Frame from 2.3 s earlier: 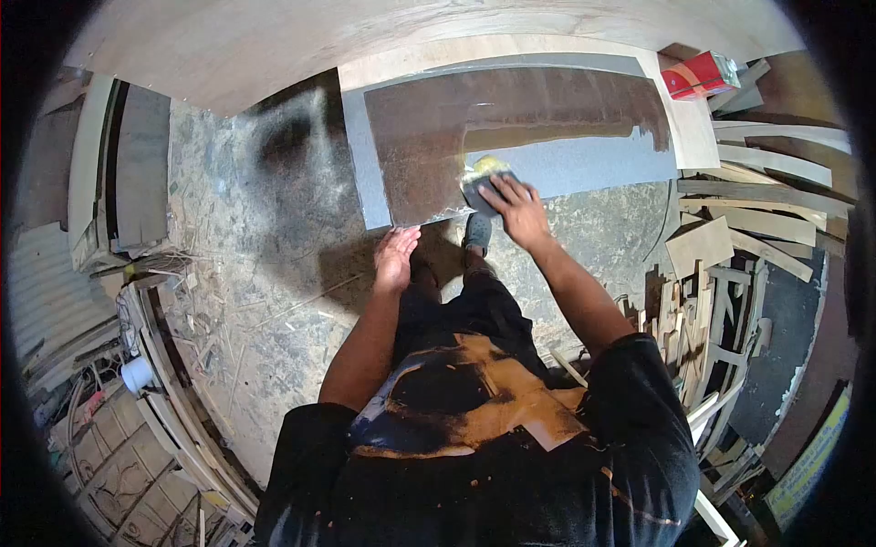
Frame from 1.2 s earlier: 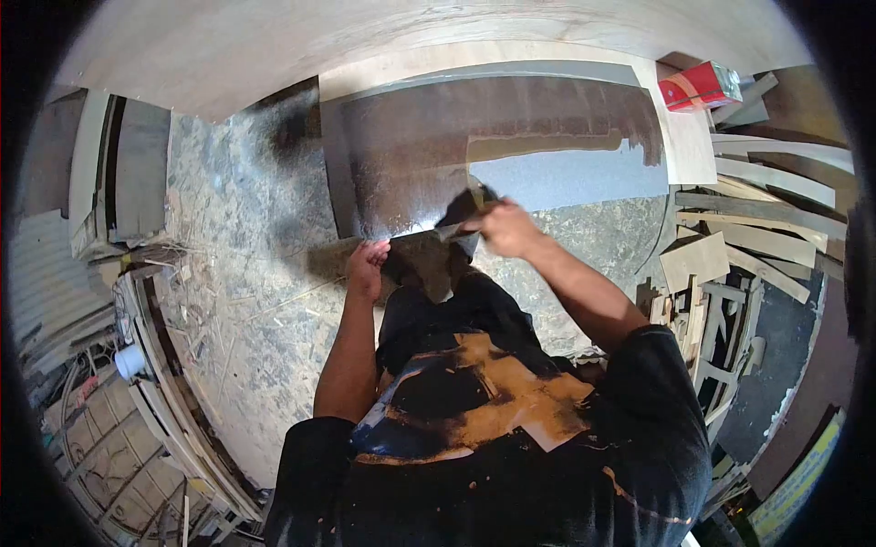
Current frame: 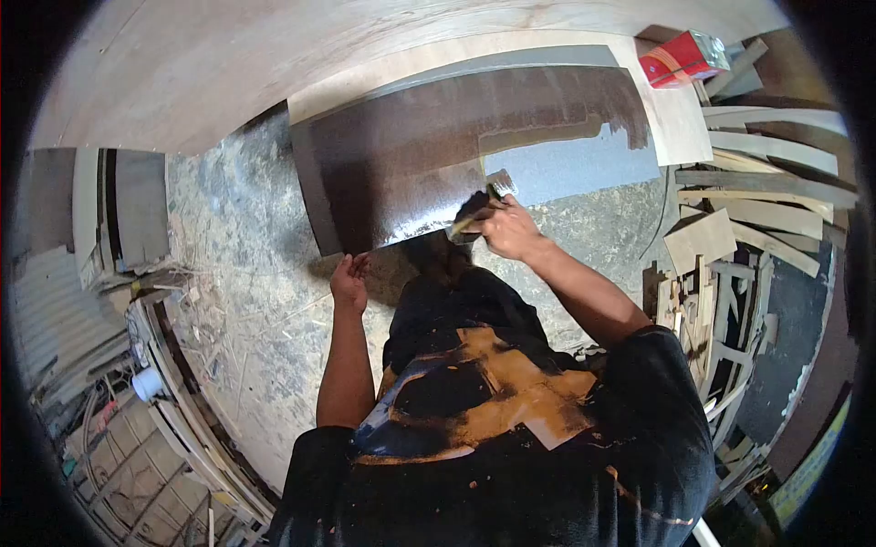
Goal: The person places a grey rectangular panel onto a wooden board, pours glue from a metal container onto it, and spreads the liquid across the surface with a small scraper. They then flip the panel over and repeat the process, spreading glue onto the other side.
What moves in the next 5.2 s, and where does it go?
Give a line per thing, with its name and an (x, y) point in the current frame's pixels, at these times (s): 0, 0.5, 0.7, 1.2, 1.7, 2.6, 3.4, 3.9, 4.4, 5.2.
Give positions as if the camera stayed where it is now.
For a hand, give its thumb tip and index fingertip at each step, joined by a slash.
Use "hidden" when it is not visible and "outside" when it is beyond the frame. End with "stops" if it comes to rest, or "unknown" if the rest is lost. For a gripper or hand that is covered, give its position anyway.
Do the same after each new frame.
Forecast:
small dark glue scraper: (469, 222) (537, 229) (514, 144) (473, 218) (549, 196) (555, 216) (627, 152) (587, 115) (563, 138) (621, 162)
grey rectangular panel with brown glue coating: (476, 144) (481, 144) (484, 141) (483, 144) (489, 143) (498, 141) (501, 140) (486, 128) (479, 129) (488, 129)
left hand: (347, 256)/(354, 255) (346, 255)/(353, 255) (345, 256)/(354, 254) (344, 257)/(352, 255) (344, 256)/(352, 255) (340, 257)/(348, 257) (339, 255)/(344, 255) (325, 262)/(332, 260) (328, 250)/(333, 249) (318, 250)/(322, 247)
right hand: (492, 225)/(471, 222) (564, 240)/(543, 219) (541, 158)/(521, 134) (497, 225)/(479, 207) (570, 212)/(552, 188) (572, 223)/(555, 214) (647, 166)/(636, 145) (609, 130)/(594, 111) (580, 147)/(565, 137) (638, 170)/(625, 149)

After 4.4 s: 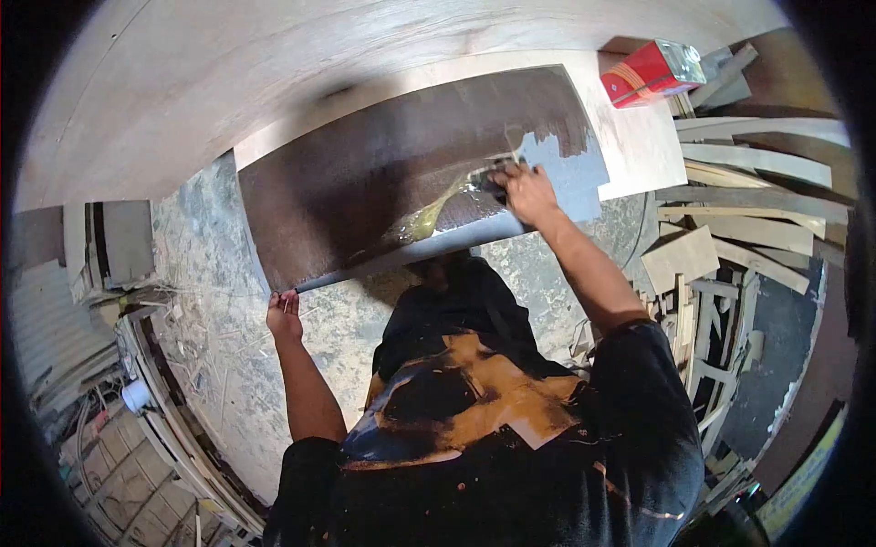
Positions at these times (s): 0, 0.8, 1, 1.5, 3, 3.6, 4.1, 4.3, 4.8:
small dark glue scraper: (494, 179) (560, 203) (540, 121) (558, 198) (573, 130) (570, 150) (587, 167) (573, 192) (573, 158)
left hand: (274, 294)/(278, 292) (265, 294)/(269, 290) (262, 293)/(268, 290) (257, 294)/(263, 291) (252, 300)/(258, 300) stops
right hand: (512, 189)/(497, 177) (580, 210)/(565, 188) (561, 133)/(541, 112) (578, 200)/(557, 191) (588, 146)/(574, 127) (584, 162)/(573, 145) (597, 182)/(592, 167) (587, 201)/(581, 185) (588, 174)/(577, 155)

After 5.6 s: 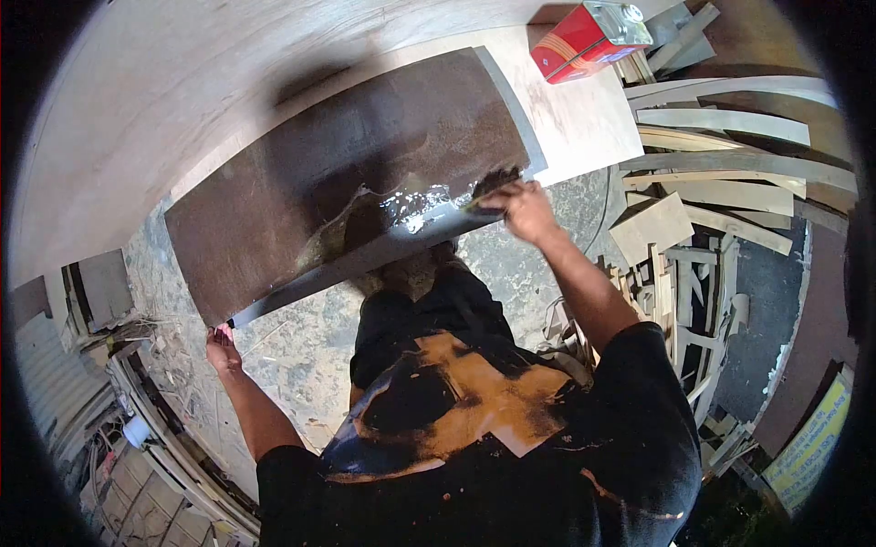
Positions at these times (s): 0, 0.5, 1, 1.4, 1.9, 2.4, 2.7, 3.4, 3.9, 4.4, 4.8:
small dark glue scraper: (486, 202) (481, 124) (486, 163) (494, 204) (455, 133) (433, 234) (403, 164) (403, 241) (349, 155) (345, 270) (327, 180)
grey rectangular panel with brown glue coating: (350, 171) (335, 171) (334, 171) (337, 159) (326, 167) (327, 162) (323, 167) (324, 160) (292, 182) (294, 181) (287, 183)
left hand: (208, 330)/(214, 324) (191, 332)/(196, 328) (200, 333)/(205, 329) (199, 318)/(205, 314) (199, 317)/(204, 313) (201, 315)/(204, 308) stops
right hand: (505, 212)/(485, 202) (509, 128)/(484, 117) (504, 172)/(489, 161) (512, 226)/(500, 202) (476, 138)/(457, 125) (446, 253)/(431, 235) (425, 166)/(404, 156) (420, 258)/(396, 240) (361, 155)/(350, 144) (360, 291)/(339, 267) (340, 186)/(335, 168)

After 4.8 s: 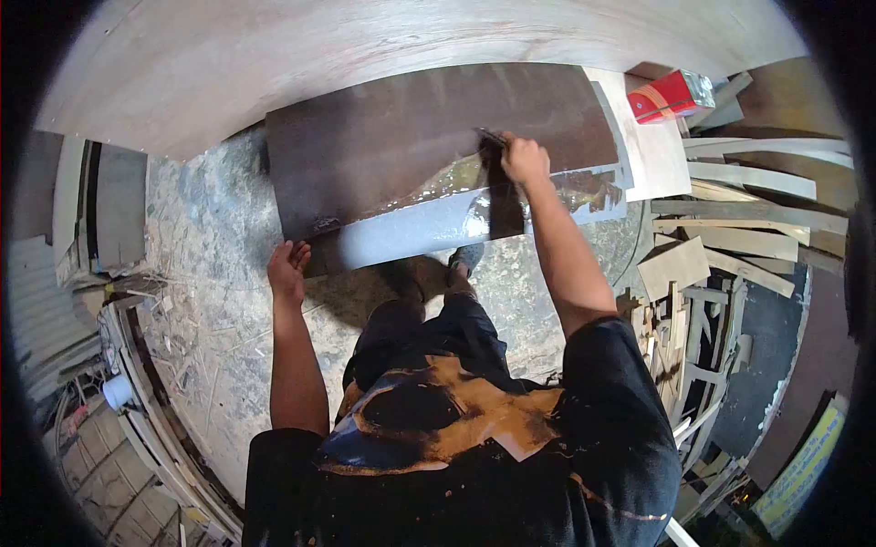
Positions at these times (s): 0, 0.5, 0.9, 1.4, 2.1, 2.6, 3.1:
small dark glue scraper: (494, 144) (422, 228) (442, 249) (364, 238) (432, 221) (409, 221) (481, 255)
grey rectangular panel with brown glue coating: (441, 137) (436, 139) (430, 141) (419, 141) (425, 142) (434, 139) (426, 142)
left hand: (287, 243)/(290, 240) (289, 244)/(292, 241) (279, 244)/(288, 240) (277, 231)/(286, 226) (267, 190)/(290, 182) (273, 180)/(304, 176) (248, 195)/(285, 176)
right hand: (508, 151)/(502, 136) (437, 243)/(421, 224) (470, 259)/(445, 245) (374, 250)/(364, 234) (460, 236)/(439, 214) (423, 233)/(412, 212) (490, 276)/(475, 257)

